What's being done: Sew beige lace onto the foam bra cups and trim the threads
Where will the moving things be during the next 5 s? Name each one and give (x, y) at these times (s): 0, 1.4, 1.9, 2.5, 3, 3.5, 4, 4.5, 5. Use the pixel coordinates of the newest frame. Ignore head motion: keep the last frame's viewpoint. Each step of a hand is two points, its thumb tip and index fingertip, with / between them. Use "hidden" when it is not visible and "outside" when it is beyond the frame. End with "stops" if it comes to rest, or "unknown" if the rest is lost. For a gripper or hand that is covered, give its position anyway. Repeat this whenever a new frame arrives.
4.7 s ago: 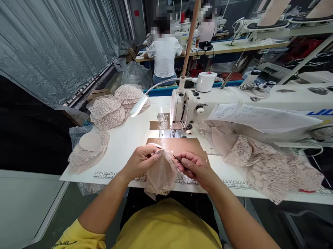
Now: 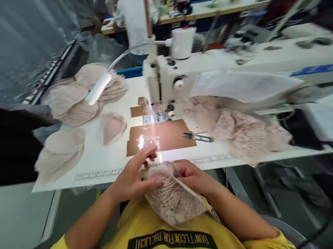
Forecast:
foam bra cup with beige lace: (173, 196) (166, 161) (157, 154) (153, 165) (144, 157) (146, 153) (146, 145) (141, 146) (141, 157)
right hand: (167, 184)/(162, 186) (170, 170)/(165, 164) (154, 183)/(155, 164) (165, 177)/(160, 157) (151, 169)/(150, 147) (159, 143)/(161, 152) (148, 147)/(150, 150) (147, 152)/(151, 154) (144, 158)/(149, 165)

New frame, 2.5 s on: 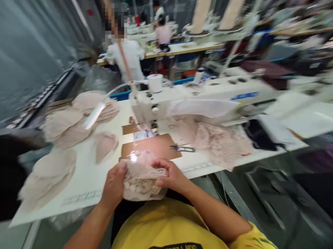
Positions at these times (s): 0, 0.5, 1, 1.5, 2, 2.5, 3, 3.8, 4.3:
foam bra cup with beige lace: (142, 178) (132, 171) (134, 167) (134, 159) (130, 160) (128, 170) (126, 175) stops
left hand: (125, 165)/(130, 168) (118, 155)/(123, 165) (116, 148)/(118, 159) (134, 169)/(139, 156) (109, 159)/(112, 153) (123, 177)/(122, 177) (125, 173)/(126, 178) (127, 174)/(128, 162) (125, 165)/(129, 171)
right hand: (152, 187)/(148, 169) (140, 182)/(139, 162) (147, 156)/(149, 165) (137, 161)/(139, 164) (137, 166)/(140, 168) (133, 172)/(138, 178) (128, 175)/(129, 175) (131, 165)/(136, 169) (139, 155)/(137, 154)

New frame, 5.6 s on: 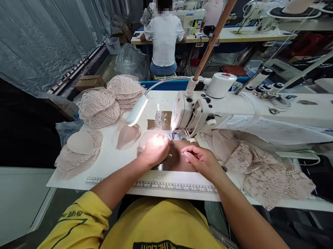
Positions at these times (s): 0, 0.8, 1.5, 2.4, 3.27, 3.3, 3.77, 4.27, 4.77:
foam bra cup with beige lace: (127, 134) (127, 134) (127, 134) (121, 129) outside outside (177, 211) (170, 183) (171, 202)
foam bra cup with beige lace: (152, 144) (158, 151) (157, 139) (149, 141) (149, 141) (149, 141) (149, 143) (121, 141) (121, 141)
left hand: (165, 143)/(163, 147) (170, 149)/(173, 146) (170, 144)/(174, 138) (128, 147)/(128, 131) (124, 216)/(125, 218) (136, 220)/(135, 223) (158, 157)/(161, 149) (158, 202)/(168, 171) (157, 213)/(171, 191)
right hand: (185, 153)/(181, 153) (180, 150)/(173, 148) (180, 148)/(172, 142) (178, 149)/(172, 145) (174, 208)/(153, 170) (172, 214)/(149, 175) (190, 209)/(185, 194) (182, 202)/(180, 202) (178, 195)/(179, 194)

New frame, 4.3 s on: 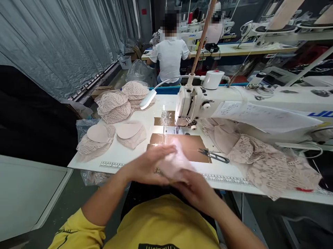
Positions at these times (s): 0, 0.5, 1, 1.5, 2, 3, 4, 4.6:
foam bra cup with beige lace: (174, 165) (174, 177) (177, 185) (174, 178) (177, 182) (173, 174) (178, 162) (179, 157)
left hand: (163, 177)/(172, 152) (163, 176)/(175, 166) (162, 174)/(164, 176) (155, 161)/(158, 163) (163, 185)/(162, 186) (171, 169)/(170, 172) (177, 153)/(176, 159) (178, 149)/(177, 155)
right hand: (185, 179)/(183, 180) (181, 172)/(182, 172) (183, 171)/(190, 172) (187, 165)/(177, 170) (180, 175)/(183, 177) (178, 163)/(179, 167) (179, 153)/(180, 157) (179, 147)/(179, 152)

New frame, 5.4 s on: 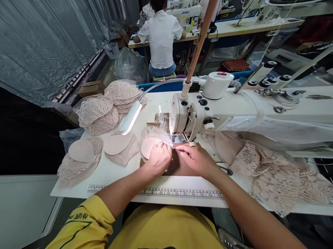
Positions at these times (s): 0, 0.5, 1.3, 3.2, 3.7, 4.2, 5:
foam bra cup with beige lace: (155, 147) (157, 145) (157, 140) (151, 157) (151, 157) (151, 157) (162, 167)
left hand: (165, 150)/(166, 153) (171, 149)/(173, 150) (170, 143)/(172, 139) unknown

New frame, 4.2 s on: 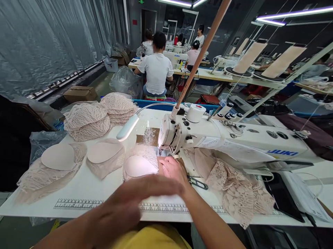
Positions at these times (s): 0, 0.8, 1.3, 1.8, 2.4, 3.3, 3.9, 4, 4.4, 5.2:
foam bra cup with beige lace: (140, 164) (148, 179) (153, 175) (150, 171) (142, 164) stops
left hand: (148, 197)/(166, 187) (150, 176)/(154, 168) (156, 163)/(161, 159) (155, 161)/(160, 155) (153, 170)/(151, 173) (154, 174)/(156, 175) (154, 176)/(160, 173) (154, 175)/(160, 174) (154, 173)/(160, 169) (152, 170)/(158, 165)
right hand: (166, 165)/(159, 165) (166, 164)/(159, 160) (168, 166)/(160, 163) (168, 164)/(160, 160) (171, 167)/(163, 166) (169, 182)/(160, 176) (171, 183)/(160, 176) (171, 181)/(161, 175) stops

